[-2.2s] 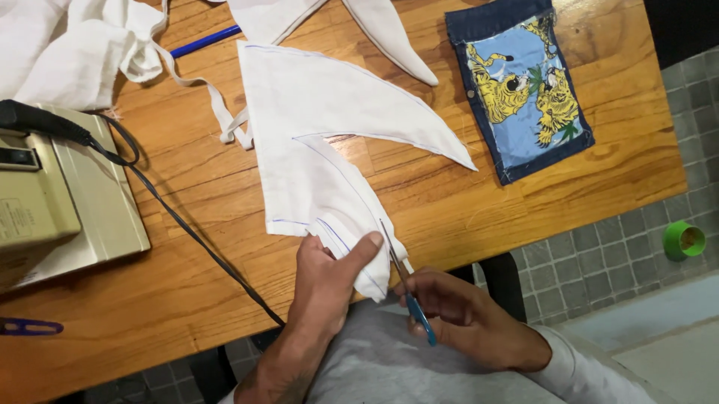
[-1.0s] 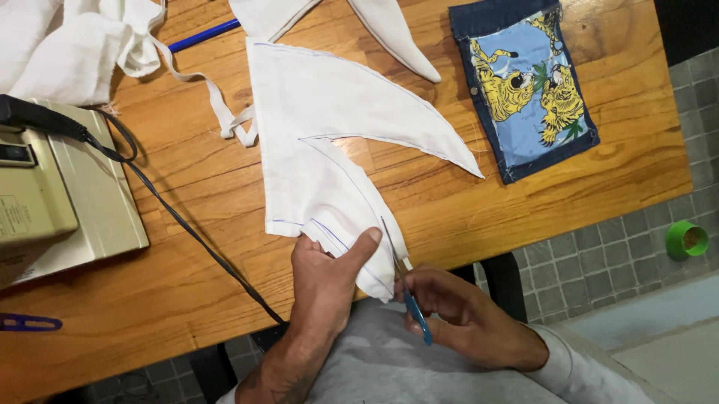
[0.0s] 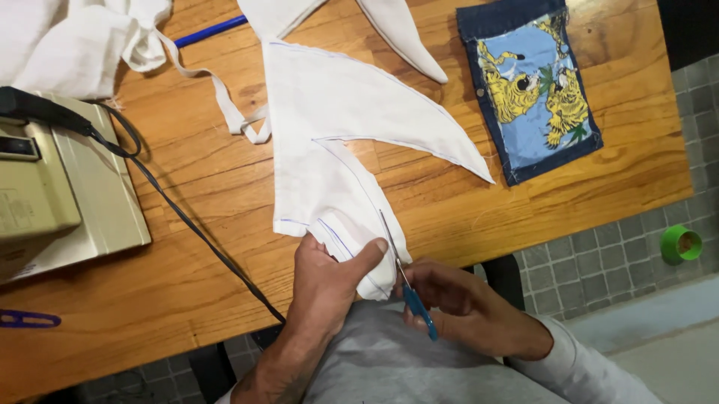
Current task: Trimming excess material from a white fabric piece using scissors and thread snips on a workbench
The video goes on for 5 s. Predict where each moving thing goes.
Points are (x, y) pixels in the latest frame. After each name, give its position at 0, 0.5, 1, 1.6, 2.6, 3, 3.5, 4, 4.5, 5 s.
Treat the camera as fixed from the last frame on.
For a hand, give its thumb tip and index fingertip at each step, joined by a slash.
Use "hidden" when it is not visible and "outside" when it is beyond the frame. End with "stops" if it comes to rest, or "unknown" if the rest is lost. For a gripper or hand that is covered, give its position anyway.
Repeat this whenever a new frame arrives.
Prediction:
white two-pointed fabric piece with blue lines: (324, 139) (328, 139) (334, 139) (354, 138) (350, 145) (352, 144) (353, 145) (354, 149) (355, 168) (358, 164)
left hand: (383, 239)/(364, 230) (386, 244)/(365, 233) (389, 250)/(369, 236) (379, 226)/(353, 194) (380, 233)/(356, 210) (382, 230)/(359, 209) (387, 234)/(362, 210) (387, 238)/(362, 211) (267, 208)/(316, 168) (382, 229)/(367, 210)
right hand: (415, 320)/(397, 290) (414, 318)/(395, 288) (414, 315)/(397, 285) (414, 327)/(401, 291) (405, 315)/(390, 278) (411, 318)/(396, 282) (415, 315)/(399, 277) (416, 314)/(401, 278) (431, 328)/(415, 286) (416, 323)/(401, 290)

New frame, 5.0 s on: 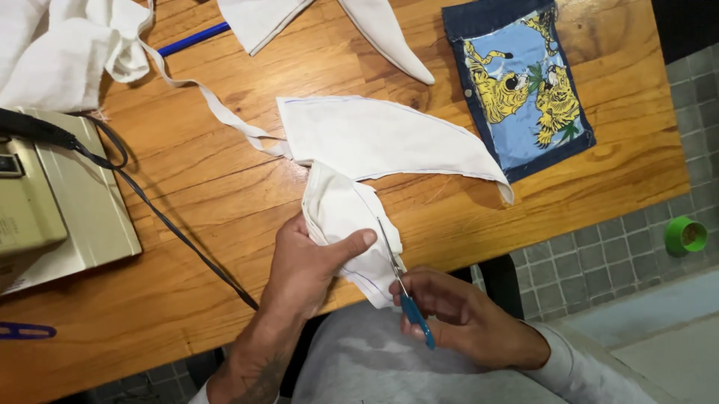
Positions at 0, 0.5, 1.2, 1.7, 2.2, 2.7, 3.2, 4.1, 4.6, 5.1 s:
white two-pointed fabric piece with blue lines: (348, 171) (348, 170) (348, 171) (354, 176) (356, 180) (357, 179) (359, 185) (354, 193) stops
left hand: (374, 235)/(359, 217) (374, 239)/(351, 212) (374, 234)/(354, 210) (375, 241)/(357, 214) (378, 248)/(363, 220) (378, 247)/(359, 217) (383, 252)/(365, 218) (373, 237)/(353, 210) (371, 239)/(353, 211) (372, 243)/(356, 213)
right hand: (409, 330)/(394, 297) (408, 329)/(395, 293) (410, 326)/(396, 292) (406, 319)/(390, 284) (406, 320)/(389, 287) (412, 325)/(398, 287) (411, 317)/(398, 279) (409, 324)/(394, 289) (411, 323)/(394, 289) (405, 321)/(389, 286)

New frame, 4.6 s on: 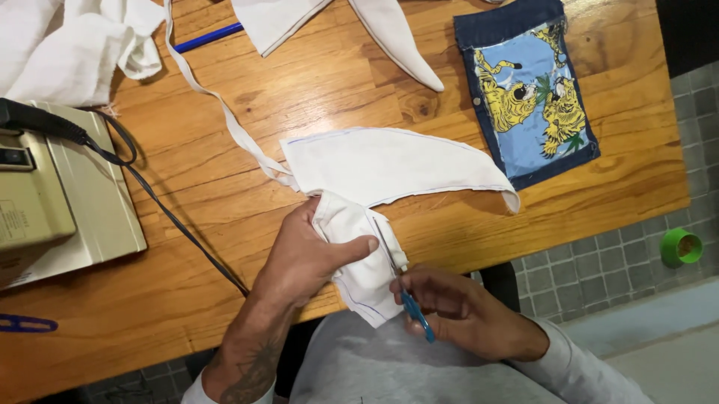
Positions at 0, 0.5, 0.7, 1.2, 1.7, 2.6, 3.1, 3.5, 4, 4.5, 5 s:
white two-pointed fabric piece with blue lines: (359, 196) (360, 200) (359, 203) (379, 219) (378, 219) (377, 219) (375, 221) (377, 221) (380, 224) (369, 222) (375, 221)
blue-handled scissors: (400, 283) (400, 280) (397, 280) (397, 286) (391, 286) (388, 282) (387, 280) (386, 277) (389, 277) (450, 340) (422, 278)
left hand: (377, 242)/(359, 213) (377, 246)/(362, 216) (377, 248)/(359, 217) (362, 229)/(352, 200) (365, 236)/(347, 199) (366, 244)/(348, 206) (366, 248)/(349, 211) (368, 251)/(354, 213) (370, 254)/(356, 220) (346, 228)/(354, 220) (366, 243)/(374, 206)
right hand: (413, 326)/(397, 292) (408, 325)/(393, 289) (409, 323)/(392, 288) (408, 332)/(393, 293) (405, 330)/(391, 294) (398, 325)/(382, 295) (396, 323)/(387, 297) (395, 320)/(396, 299) (398, 320)/(385, 291) (463, 363)/(430, 326) (466, 323)/(427, 301)

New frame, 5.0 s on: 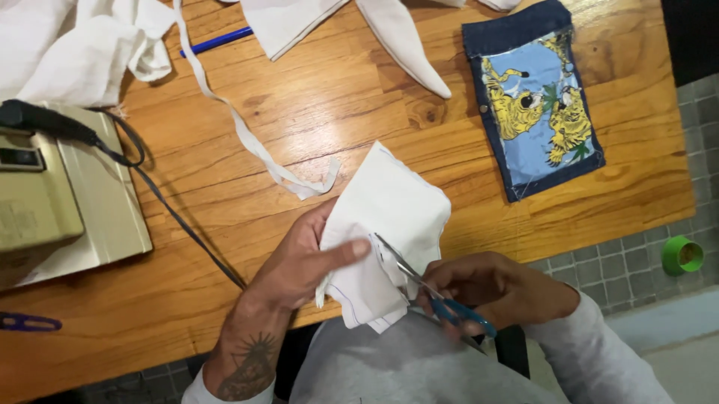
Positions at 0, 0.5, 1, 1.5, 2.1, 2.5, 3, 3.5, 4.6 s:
white two-pointed fabric piece with blue lines: (379, 228) (391, 228) (395, 235) (386, 239) (362, 240) (372, 246) (368, 243) (368, 239) (370, 237)
blue-handled scissors: (425, 286) (420, 280) (418, 279) (414, 281) (410, 280) (403, 272) (403, 268) (401, 264) (401, 261)
left hand: (369, 250)/(378, 213) (405, 276)/(393, 217) (400, 291)/(402, 231) (388, 294)/(396, 237) (372, 281)/(365, 161) (380, 287)/(405, 224) (383, 273)/(404, 209) (374, 261)/(405, 200) (372, 275)/(414, 204)
right hand: (468, 332)/(429, 308) (458, 324)/(421, 293) (454, 321)/(415, 295) (453, 328)/(415, 289) (448, 321)/(413, 289) (445, 310)/(406, 276) (434, 306)/(402, 275) (427, 301)/(400, 272) (434, 300)/(402, 264)

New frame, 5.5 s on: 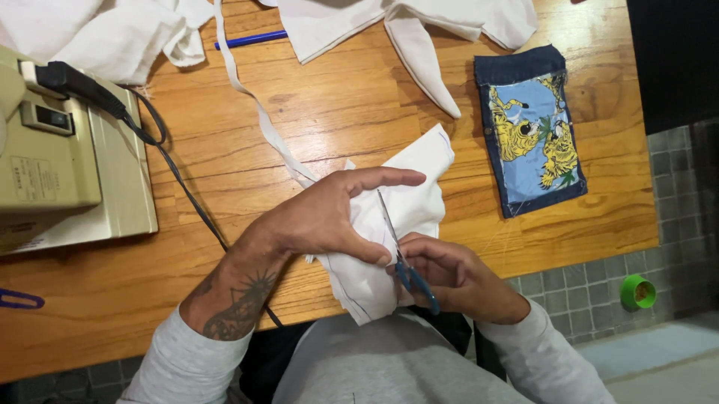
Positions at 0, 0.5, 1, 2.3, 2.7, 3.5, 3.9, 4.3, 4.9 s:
white two-pointed fabric piece with blue lines: (382, 224) (380, 226) (373, 209) (275, 164) (284, 166) (267, 163) (280, 171) (274, 170) (241, 216)
blue-handled scissors: (400, 255) (397, 255) (407, 269) (414, 202) (399, 236) (365, 174) (372, 177) (365, 199) (343, 218)
left hand: (385, 261)/(420, 183) (383, 260)/(419, 182) (375, 238)/(396, 149) (305, 224)/(283, 194) (351, 225)/(346, 204) (333, 205)/(341, 187) (340, 210)/(339, 200) (320, 185)/(337, 178) (308, 226)/(295, 201)
right hand: (413, 297)/(395, 262) (410, 289)/(395, 258) (426, 314)/(402, 282) (408, 245)/(415, 208) (397, 275)/(402, 231) (372, 219)/(355, 183) (377, 218)/(361, 185) (374, 241)/(350, 200) (349, 267)/(338, 223)

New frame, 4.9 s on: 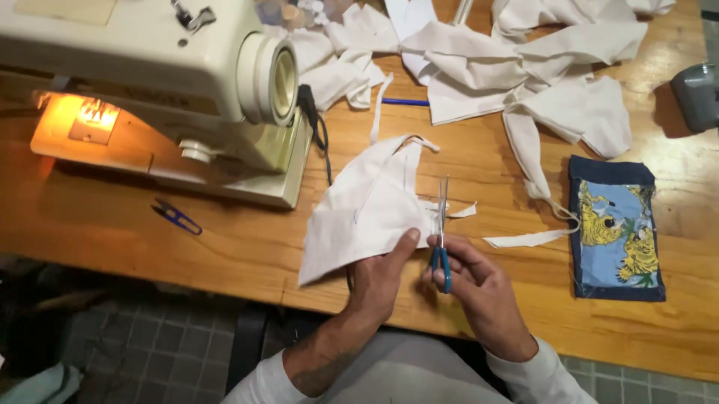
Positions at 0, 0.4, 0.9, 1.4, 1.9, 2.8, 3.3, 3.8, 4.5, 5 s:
white two-pointed fabric piece with blue lines: (365, 213) (371, 214) (374, 219) (375, 225) (376, 225) (379, 224) stops
blue-handled scissors: (440, 240) (442, 258) (432, 293) (434, 300) (433, 297) (438, 299) (436, 300) (440, 303) (443, 300) (447, 292)
left hand: (415, 234)/(404, 217) (411, 244)/(403, 236) (417, 250)/(419, 256) (422, 260)/(415, 250) (425, 262)/(409, 243) (427, 268)/(418, 256) (429, 273)/(419, 264) (425, 262)/(409, 244) (424, 266)/(419, 256) (424, 267)/(404, 245)
right hand: (435, 280)/(432, 245) (433, 296)/(434, 260) (428, 329)/(423, 297) (431, 330)/(423, 304) (431, 328)/(422, 305) (435, 331)/(426, 307) (433, 333)/(426, 306) (436, 335)/(428, 309) (438, 332)/(429, 298) (444, 324)/(431, 296)

